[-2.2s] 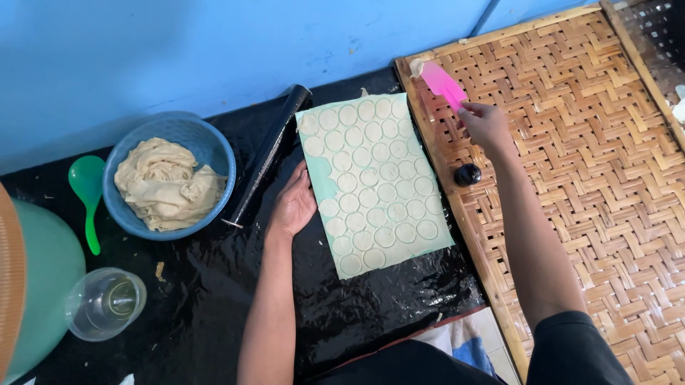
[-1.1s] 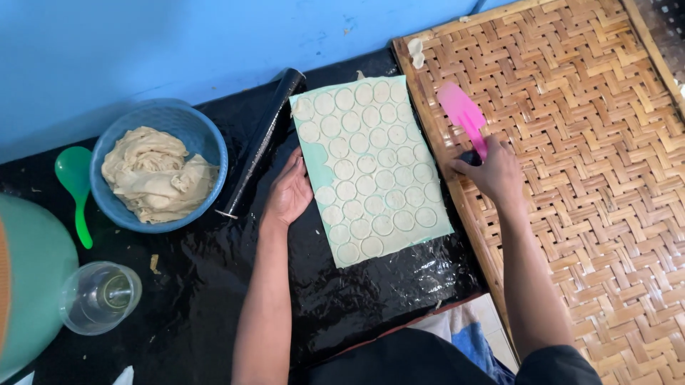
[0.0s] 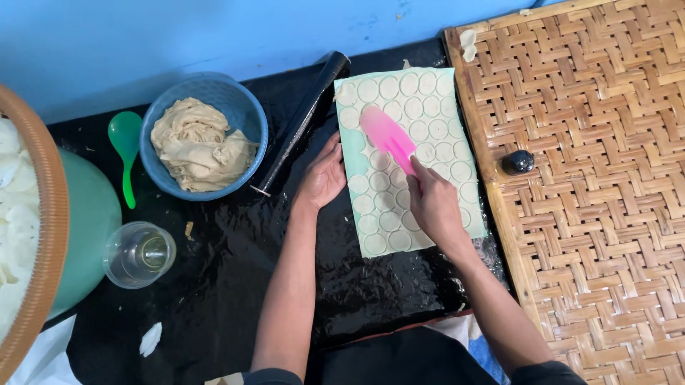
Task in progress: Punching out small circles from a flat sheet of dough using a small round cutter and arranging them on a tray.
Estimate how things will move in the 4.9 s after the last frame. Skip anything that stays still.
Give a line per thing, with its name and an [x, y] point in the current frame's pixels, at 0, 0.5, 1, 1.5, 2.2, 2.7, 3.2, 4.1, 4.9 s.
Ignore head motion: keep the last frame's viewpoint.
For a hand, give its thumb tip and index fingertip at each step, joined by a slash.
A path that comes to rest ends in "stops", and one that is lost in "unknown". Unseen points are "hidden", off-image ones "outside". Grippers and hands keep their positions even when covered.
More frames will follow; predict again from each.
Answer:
pink spatula: [394, 141] [392, 144] [394, 139] [387, 125] [389, 131] [393, 132] [386, 134] [482, 90] [501, 77]
small dough circle: [350, 118] [350, 118] [350, 118] [350, 118] [350, 118] [350, 120] [350, 119] [455, 63] [470, 59]
right hand: [411, 178]/[412, 157] [410, 179]/[412, 161] [413, 175]/[414, 155] [408, 162]/[409, 142] [415, 165]/[415, 149] [418, 166]/[419, 153] [410, 165]/[411, 154] [498, 130]/[491, 123] [511, 104]/[516, 97]

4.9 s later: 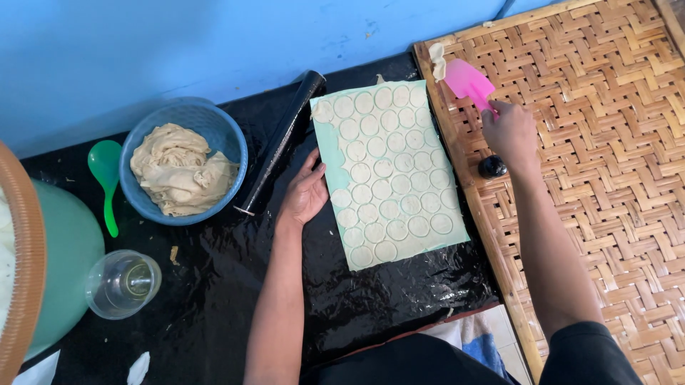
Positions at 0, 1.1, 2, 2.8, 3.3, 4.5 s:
pink spatula: [473, 86] [370, 119] [367, 119] [368, 125] [363, 126] [473, 91]
small dough circle: [322, 111] [322, 111] [322, 111] [327, 110] [329, 110] [443, 71]
right hand: [485, 111]/[489, 103] [390, 154]/[390, 135] [390, 150]/[388, 132] [392, 156]/[391, 143] [387, 153]/[388, 141] [490, 117]/[490, 112]

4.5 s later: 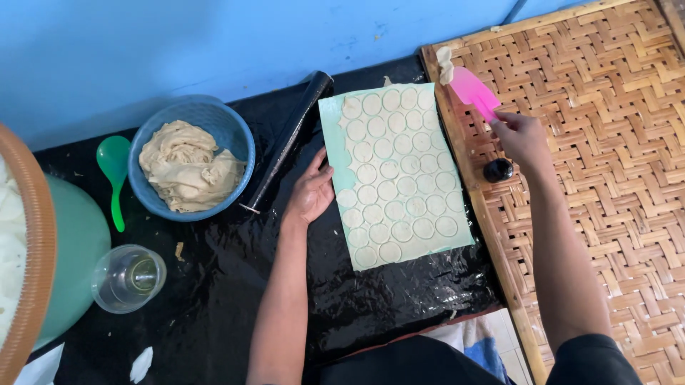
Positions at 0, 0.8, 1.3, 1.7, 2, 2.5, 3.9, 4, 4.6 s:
pink spatula: [477, 95] [435, 120] [392, 128] [390, 129] [390, 126] [389, 115] [441, 102] [479, 96] [484, 109]
small dough circle: [352, 108] [352, 108] [352, 108] [352, 108] [352, 108] [352, 108] [412, 76] [448, 77] [452, 90]
right hand: [494, 121]/[493, 116] [450, 157]/[455, 139] [409, 164]/[410, 145] [407, 162]/[408, 145] [406, 161]/[408, 144] [407, 150]/[408, 131] [459, 144]/[456, 133] [490, 131]/[495, 119] [499, 134]/[501, 126]

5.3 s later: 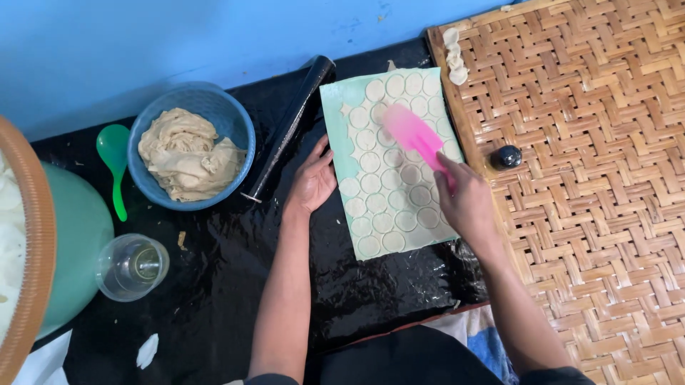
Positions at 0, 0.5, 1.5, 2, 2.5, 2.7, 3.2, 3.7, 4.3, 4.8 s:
pink spatula: [417, 137] [403, 137] [400, 131] [400, 131] [397, 131] [400, 131] [378, 100] [332, 87] [335, 89] [361, 71]
right hand: [438, 172]/[440, 153] [421, 171]/[423, 153] [422, 164]/[423, 146] [421, 163]/[423, 149] [423, 166]/[418, 155] [426, 165]/[422, 155] [388, 145]/[397, 144] [353, 126]/[363, 123] [354, 127]/[366, 121] [367, 112]/[375, 114]

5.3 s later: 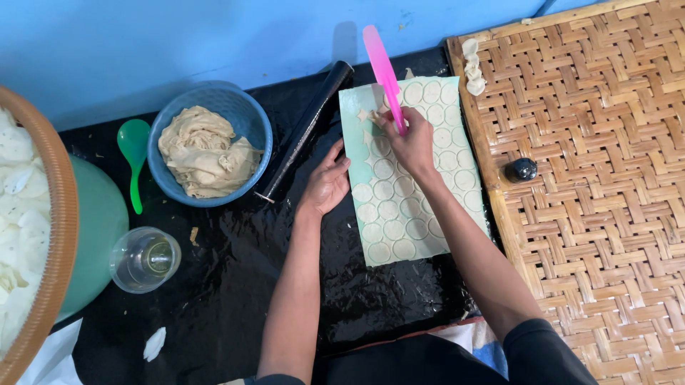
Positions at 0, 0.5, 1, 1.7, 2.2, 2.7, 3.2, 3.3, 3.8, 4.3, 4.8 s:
pink spatula: [384, 73] [383, 76] [387, 66] [384, 70] [450, 53] [383, 87] [334, 99] [340, 94] [448, 47] [474, 60] [481, 50]
small dough circle: [381, 146] [381, 146] [381, 146] [381, 146] [381, 146] [381, 146] [365, 143] [367, 141] [456, 100] [479, 109] [480, 102]
right hand: [381, 119]/[388, 116] [383, 123]/[385, 120] [381, 119]/[391, 106] [384, 119]/[388, 115] [454, 107]/[457, 101] [404, 138]/[402, 133] [361, 142]/[361, 137] [365, 138]/[365, 133] [452, 101]/[455, 96] [482, 103]/[479, 99] [482, 94]/[485, 88]

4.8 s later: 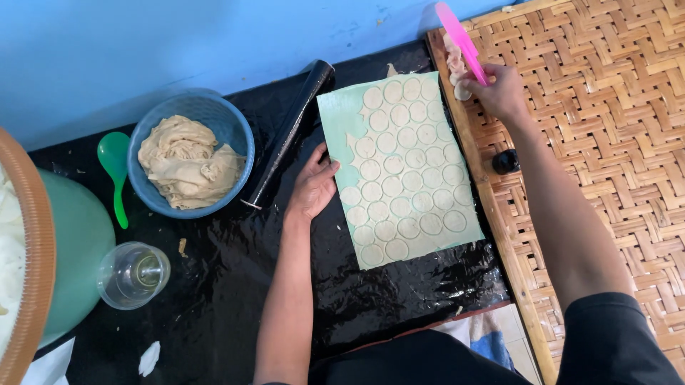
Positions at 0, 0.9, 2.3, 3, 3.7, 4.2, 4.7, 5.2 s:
pink spatula: [460, 38] [467, 33] [378, 169] [379, 164] [374, 169] [375, 169] [395, 145] [450, 137]
left hand: [336, 164]/[335, 140] [337, 167]/[334, 142] [348, 167]/[339, 151] [337, 158]/[336, 147] [336, 156]/[340, 151] [329, 148]/[342, 152] [343, 175]/[342, 151] [337, 175]/[335, 144]
right hand: [464, 83]/[467, 77] [466, 81]/[478, 76] [409, 194]/[403, 175] [408, 192]/[410, 177] [398, 196]/[400, 181] [399, 194]/[401, 181] [418, 179]/[425, 172] [468, 175]/[473, 160]

